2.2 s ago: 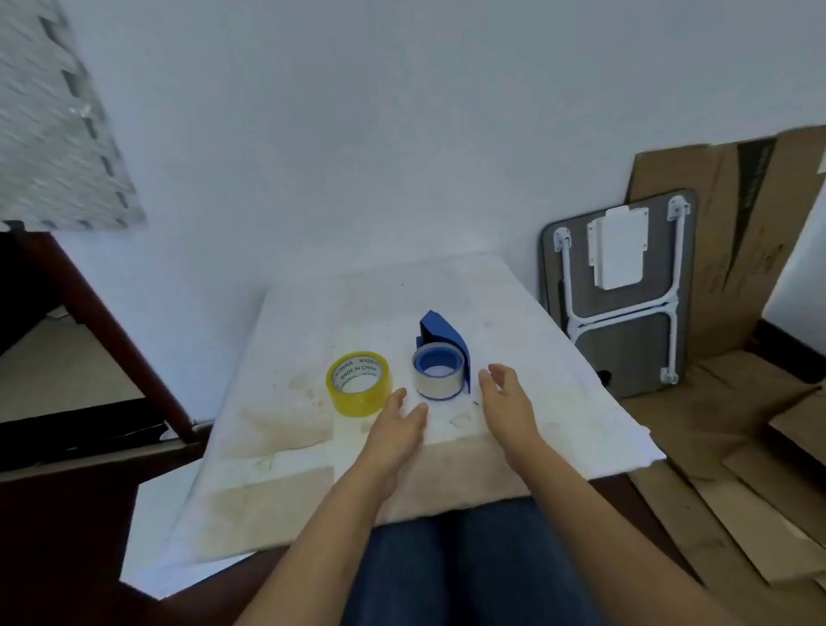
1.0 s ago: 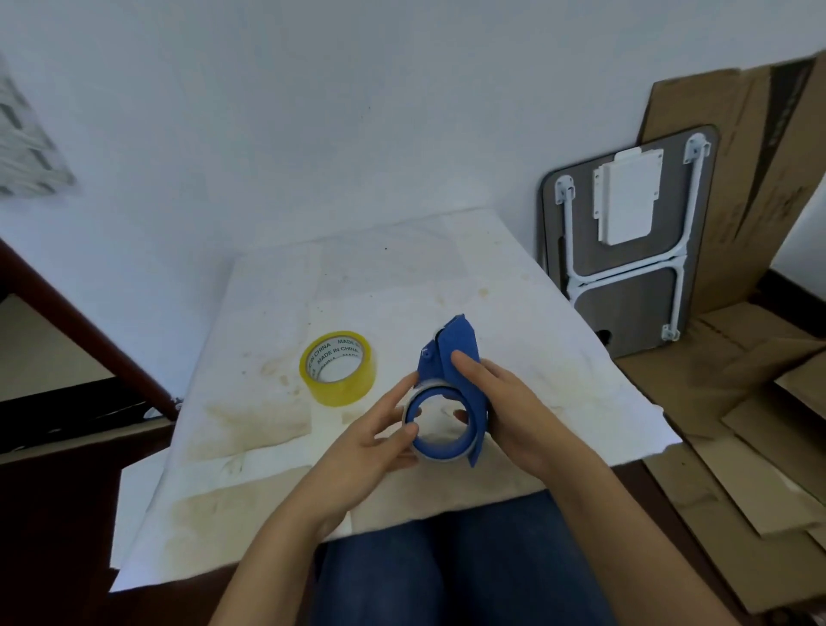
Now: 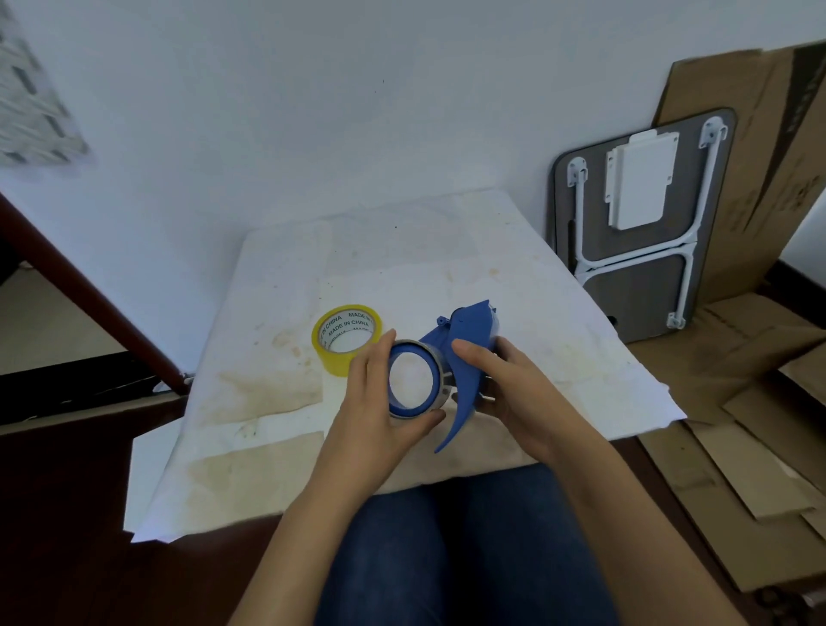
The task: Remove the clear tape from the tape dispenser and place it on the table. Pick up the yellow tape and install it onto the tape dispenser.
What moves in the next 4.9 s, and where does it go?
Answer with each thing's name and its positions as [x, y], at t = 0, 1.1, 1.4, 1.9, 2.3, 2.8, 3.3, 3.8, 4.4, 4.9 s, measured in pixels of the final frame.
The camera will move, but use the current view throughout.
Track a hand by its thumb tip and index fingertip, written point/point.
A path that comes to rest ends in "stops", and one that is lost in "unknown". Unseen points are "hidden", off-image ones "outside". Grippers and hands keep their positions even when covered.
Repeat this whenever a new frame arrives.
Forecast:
blue tape dispenser: [454, 364] [489, 335] [485, 333] [484, 336] [470, 343] [447, 367] [444, 369] [446, 360] [446, 358] [452, 355]
clear tape roll: [412, 378] [399, 287] [385, 270] [383, 285] stops
yellow tape roll: [347, 338] [347, 338] [347, 338] [347, 338] [353, 337] [344, 357] [371, 366] [378, 376] [381, 388] [390, 395]
left hand: [440, 413]/[394, 329] [426, 293]/[384, 259] [406, 283]/[368, 244] [402, 274]/[382, 236] [372, 342]/[326, 301] [373, 390]/[308, 326] [403, 408]/[351, 335] [403, 420]/[352, 325] [357, 378]/[364, 338] [365, 387]/[375, 341]
right hand: [454, 346]/[452, 340] [507, 298]/[500, 308] [496, 290]/[492, 312] [499, 297]/[501, 322] [480, 303]/[488, 322] [462, 333]/[465, 338] [446, 337]/[447, 340] [453, 342]/[451, 331] [451, 362]/[451, 330] [458, 366]/[450, 326]

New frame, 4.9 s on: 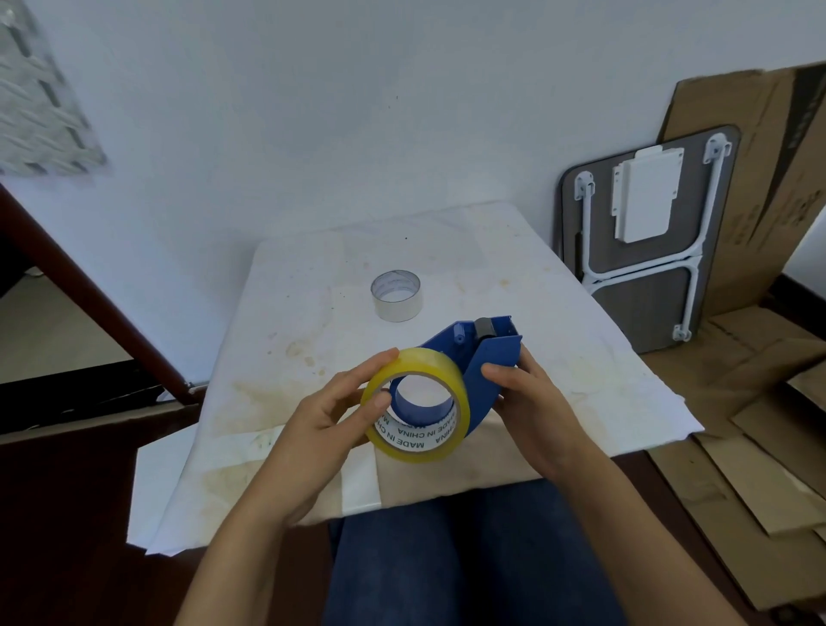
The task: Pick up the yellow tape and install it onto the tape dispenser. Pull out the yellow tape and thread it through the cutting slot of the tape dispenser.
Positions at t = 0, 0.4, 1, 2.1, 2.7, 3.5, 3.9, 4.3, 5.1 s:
blue tape dispenser: [475, 365] [466, 373] [473, 376] [489, 387] [436, 340] [439, 339] [441, 343] [456, 351] [464, 363]
yellow tape roll: [417, 404] [404, 408] [414, 409] [442, 420] [429, 394] [429, 397] [432, 401] [446, 414] [447, 425]
left hand: [389, 396]/[398, 351] [372, 385]/[390, 347] [384, 378]/[403, 347] [403, 372]/[444, 401] [442, 400]/[439, 376] [439, 412]/[433, 386] [440, 410]/[438, 385] [445, 414]/[447, 396] [450, 409]/[440, 369]
right hand: [481, 376]/[469, 336] [476, 375]/[463, 340] [485, 360]/[472, 344] [516, 351]/[483, 338] [456, 372]/[458, 348] [449, 355]/[448, 357] [465, 348]/[466, 350] [484, 340]/[491, 346] [485, 338]/[491, 343]

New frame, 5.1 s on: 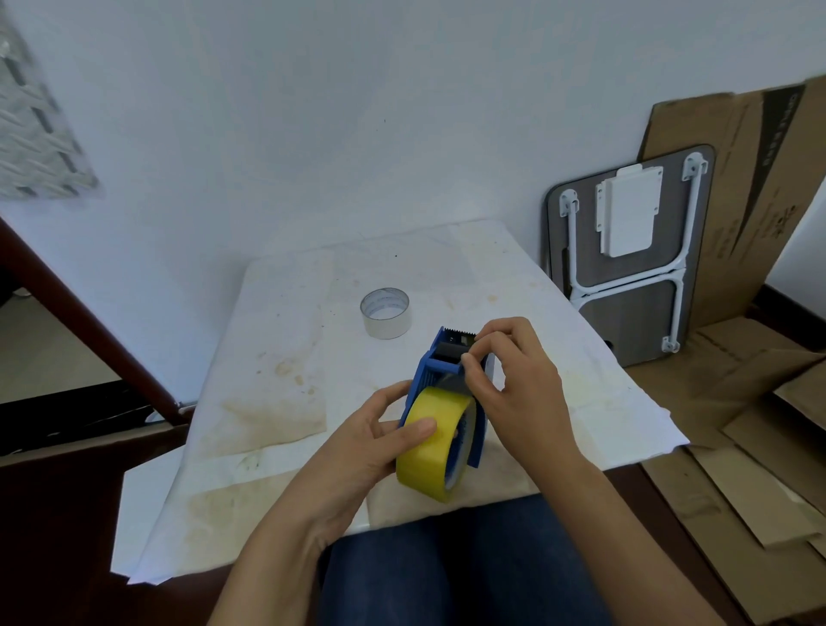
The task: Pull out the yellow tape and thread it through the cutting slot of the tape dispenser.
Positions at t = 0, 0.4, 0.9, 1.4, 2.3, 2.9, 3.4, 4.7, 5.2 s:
blue tape dispenser: [449, 381] [448, 390] [442, 387] [442, 390] [436, 405] [437, 407] [437, 402] [443, 385] [437, 395]
yellow tape roll: [435, 443] [441, 453] [433, 447] [432, 449] [423, 466] [416, 469] [413, 464] [420, 439] [413, 448]
left hand: [435, 428]/[426, 387] [455, 437]/[443, 384] [448, 430]/[437, 376] [449, 435]/[432, 378] [444, 455]/[431, 383] [439, 465]/[429, 382] [424, 469]/[428, 383] [445, 420]/[427, 360] [436, 422]/[425, 378]
right hand: [470, 356]/[475, 361] [481, 349]/[478, 356] [458, 358]/[463, 359] [459, 347]/[462, 347] [449, 364]/[441, 346] [449, 359]/[439, 359] [451, 338]/[444, 335] [482, 302]/[477, 295] [478, 308]/[470, 293]

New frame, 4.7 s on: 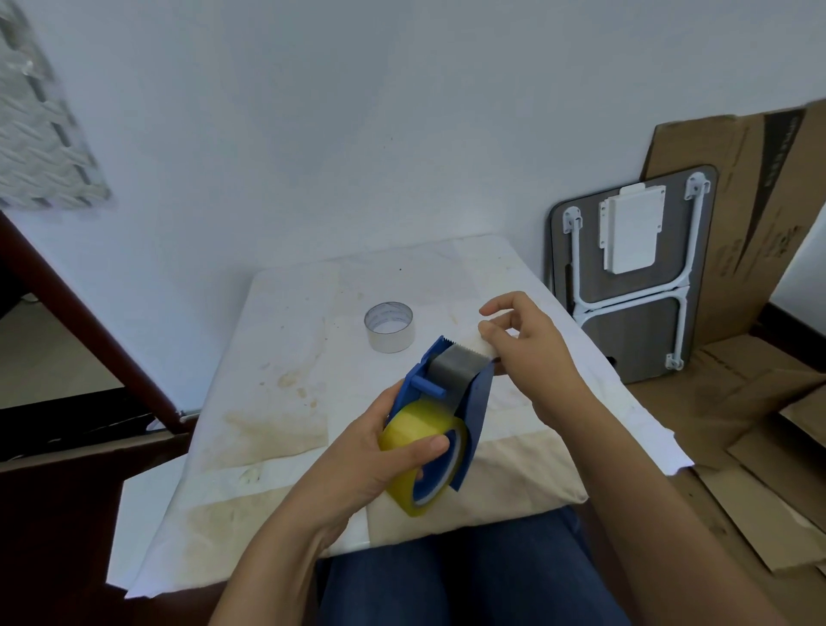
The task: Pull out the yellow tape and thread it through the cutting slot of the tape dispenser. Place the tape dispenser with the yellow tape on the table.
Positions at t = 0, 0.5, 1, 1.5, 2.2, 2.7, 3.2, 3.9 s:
blue tape dispenser: [445, 403] [440, 412] [449, 413] [431, 390] [483, 371] [504, 375] [461, 305] [473, 292]
yellow tape roll: [422, 457] [415, 466] [424, 464] [409, 437] [454, 422] [480, 422] [504, 345] [522, 289]
left hand: [448, 438]/[430, 377] [439, 440]/[428, 395] [433, 412]/[424, 381] [411, 381]/[409, 359] [449, 360]/[468, 352] [475, 362]/[487, 338] [390, 350]/[399, 337] [390, 327]/[399, 317]
right hand: [486, 320]/[481, 312] [481, 326]/[474, 310] [467, 358]/[452, 357] [465, 345]/[444, 354] [497, 337]/[447, 367] [522, 330]/[480, 343] [455, 308]/[470, 283] [465, 297]/[473, 270]

